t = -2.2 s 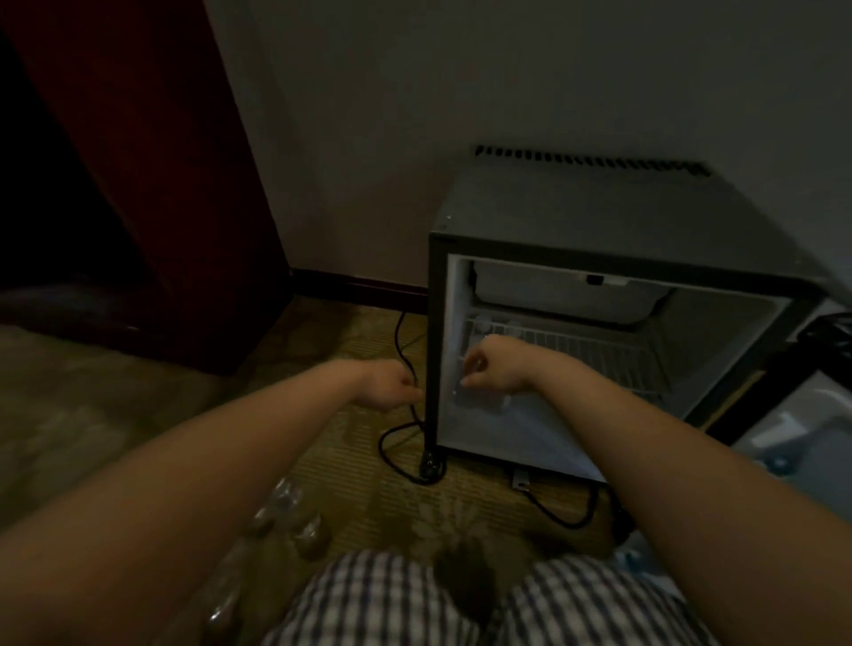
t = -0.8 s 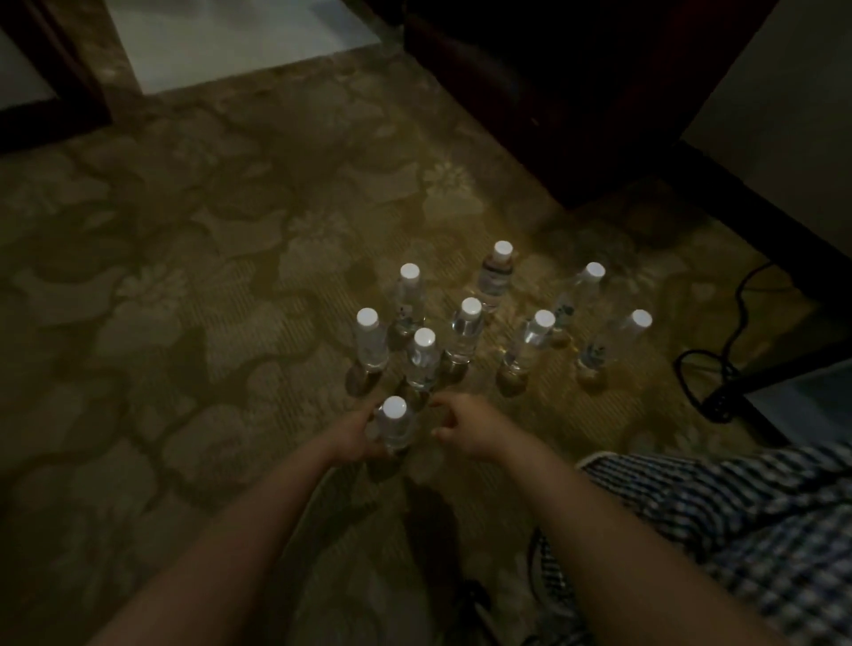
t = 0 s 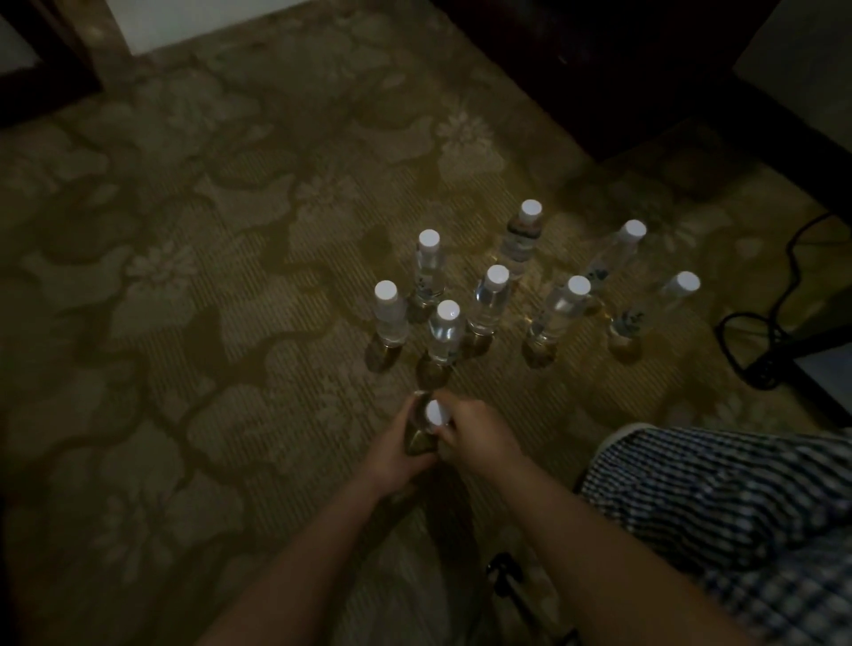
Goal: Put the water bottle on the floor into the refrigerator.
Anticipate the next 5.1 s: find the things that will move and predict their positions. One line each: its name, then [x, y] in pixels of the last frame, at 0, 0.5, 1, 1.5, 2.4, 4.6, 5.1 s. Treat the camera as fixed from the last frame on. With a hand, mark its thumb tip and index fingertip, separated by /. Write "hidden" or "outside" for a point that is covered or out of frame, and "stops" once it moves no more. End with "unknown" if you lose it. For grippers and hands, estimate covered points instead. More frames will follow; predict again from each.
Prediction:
clear water bottle with white cap: [429, 424] [493, 426] [798, 380] outside outside hidden outside
left hand: [440, 457]/[424, 392] [504, 452]/[494, 395] [746, 399]/[753, 329] outside outside unknown
right hand: [433, 423]/[426, 395] [478, 392]/[490, 398] [752, 308]/[753, 289] outside outside unknown

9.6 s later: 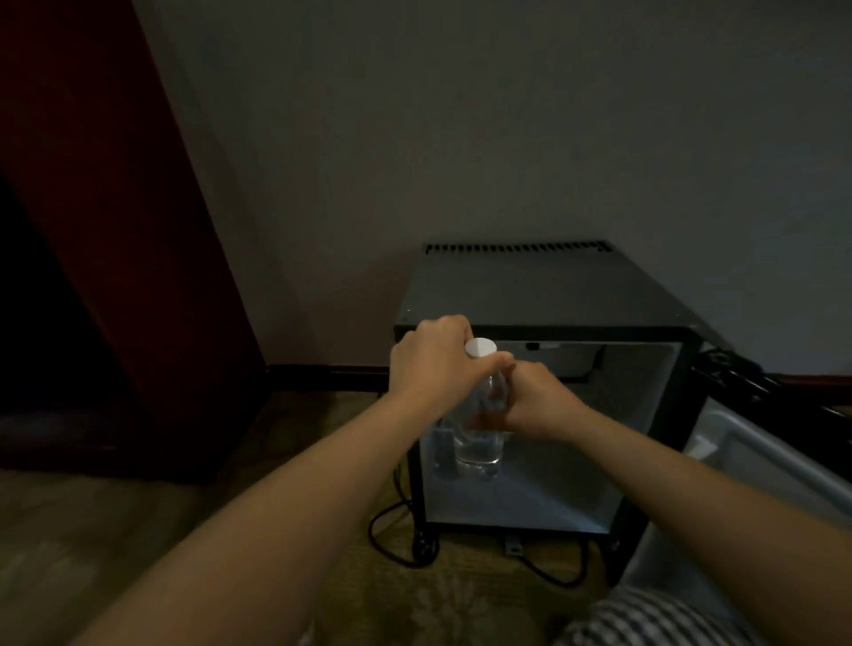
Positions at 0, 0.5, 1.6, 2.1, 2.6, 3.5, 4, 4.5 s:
clear water bottle with white cap: [481, 409] [526, 449] [514, 453] [516, 443] [508, 444] [508, 444] hidden hidden
left hand: [511, 347]/[471, 345] [537, 406]/[524, 426] [506, 458]/[498, 455] [508, 459]/[501, 448] [498, 464]/[497, 467] [412, 428]/[402, 436] outside outside
right hand: [464, 422]/[472, 381] [513, 451]/[516, 428] [502, 458]/[513, 448] [506, 450]/[513, 435] [512, 467]/[517, 450] [457, 428]/[453, 424] [185, 625]/[189, 604] outside

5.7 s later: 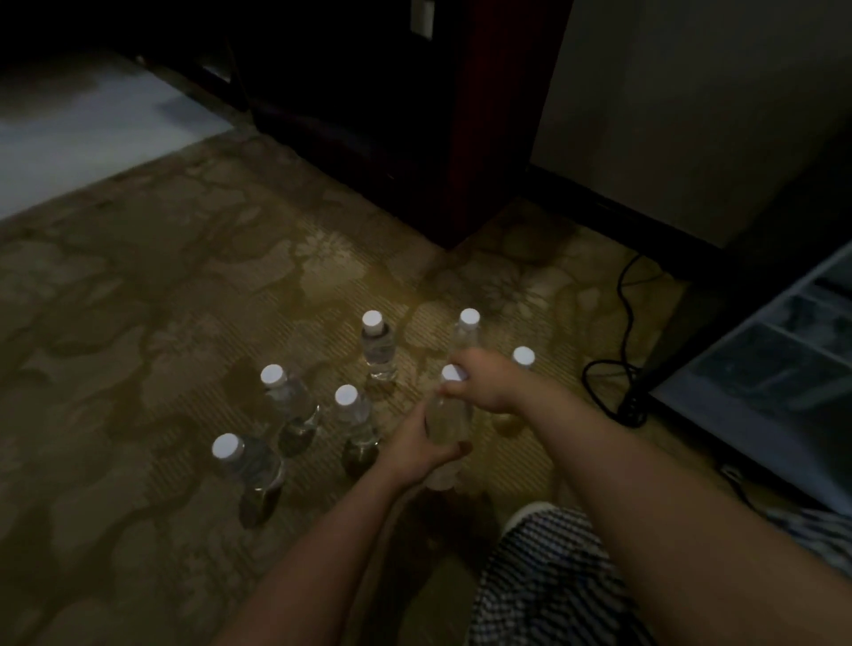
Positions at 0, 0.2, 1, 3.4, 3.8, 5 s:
clear water bottle with white cap: [447, 426] [494, 404] outside hidden outside hidden
left hand: [471, 447]/[449, 396] [517, 436]/[501, 388] outside unknown
right hand: [434, 384]/[444, 377] [476, 362]/[501, 365] outside unknown

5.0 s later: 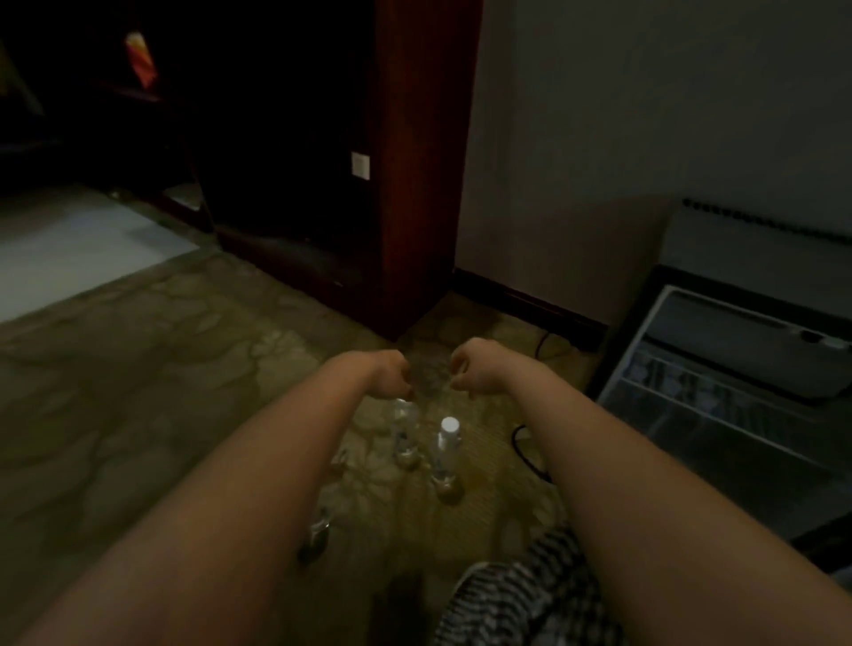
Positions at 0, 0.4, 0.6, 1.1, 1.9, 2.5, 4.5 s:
clear water bottle with white cap: [447, 450] [447, 450] [436, 449] [437, 454] [502, 440] [677, 373] [715, 468]
left hand: [415, 392]/[405, 383] [398, 464]/[394, 453] [415, 476]/[410, 452] [446, 475]/[432, 441] [526, 457]/[510, 418] [723, 388]/[700, 346] [706, 476]/[697, 460]
right hand: [451, 381]/[448, 373] [432, 434]/[432, 426] [437, 436]/[439, 420] [441, 437]/[443, 431] [494, 393]/[525, 398] [687, 332]/[697, 333] [720, 444]/[720, 453]

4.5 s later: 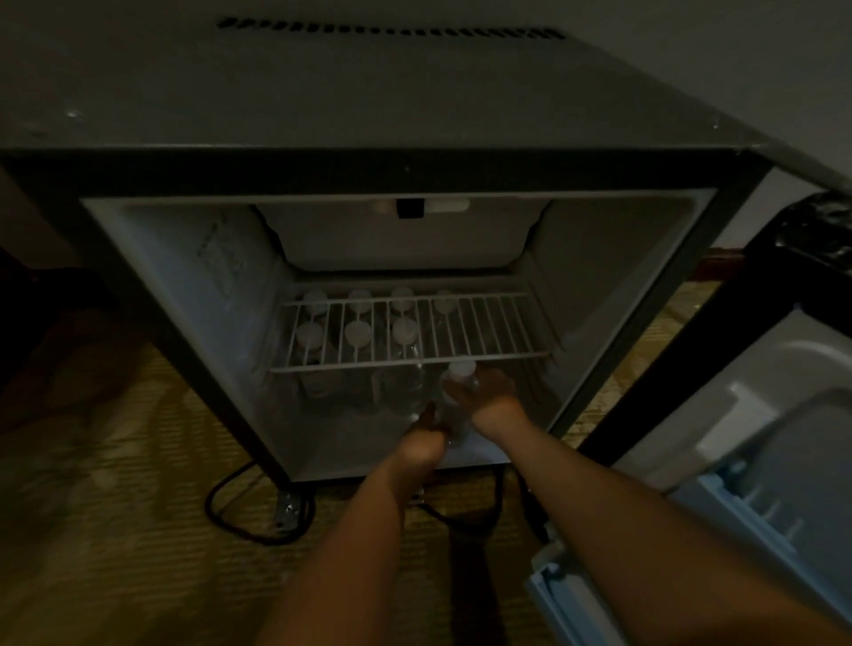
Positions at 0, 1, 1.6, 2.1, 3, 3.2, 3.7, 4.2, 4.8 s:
clear water bottle with white cap: [457, 401] [451, 355] hidden hidden hidden hidden hidden hidden hidden
left hand: [447, 426]/[437, 401] [431, 422]/[430, 432] [240, 437]/[235, 432] unknown
right hand: [445, 375]/[455, 379] [448, 390]/[453, 388] [309, 418]/[328, 391] unknown

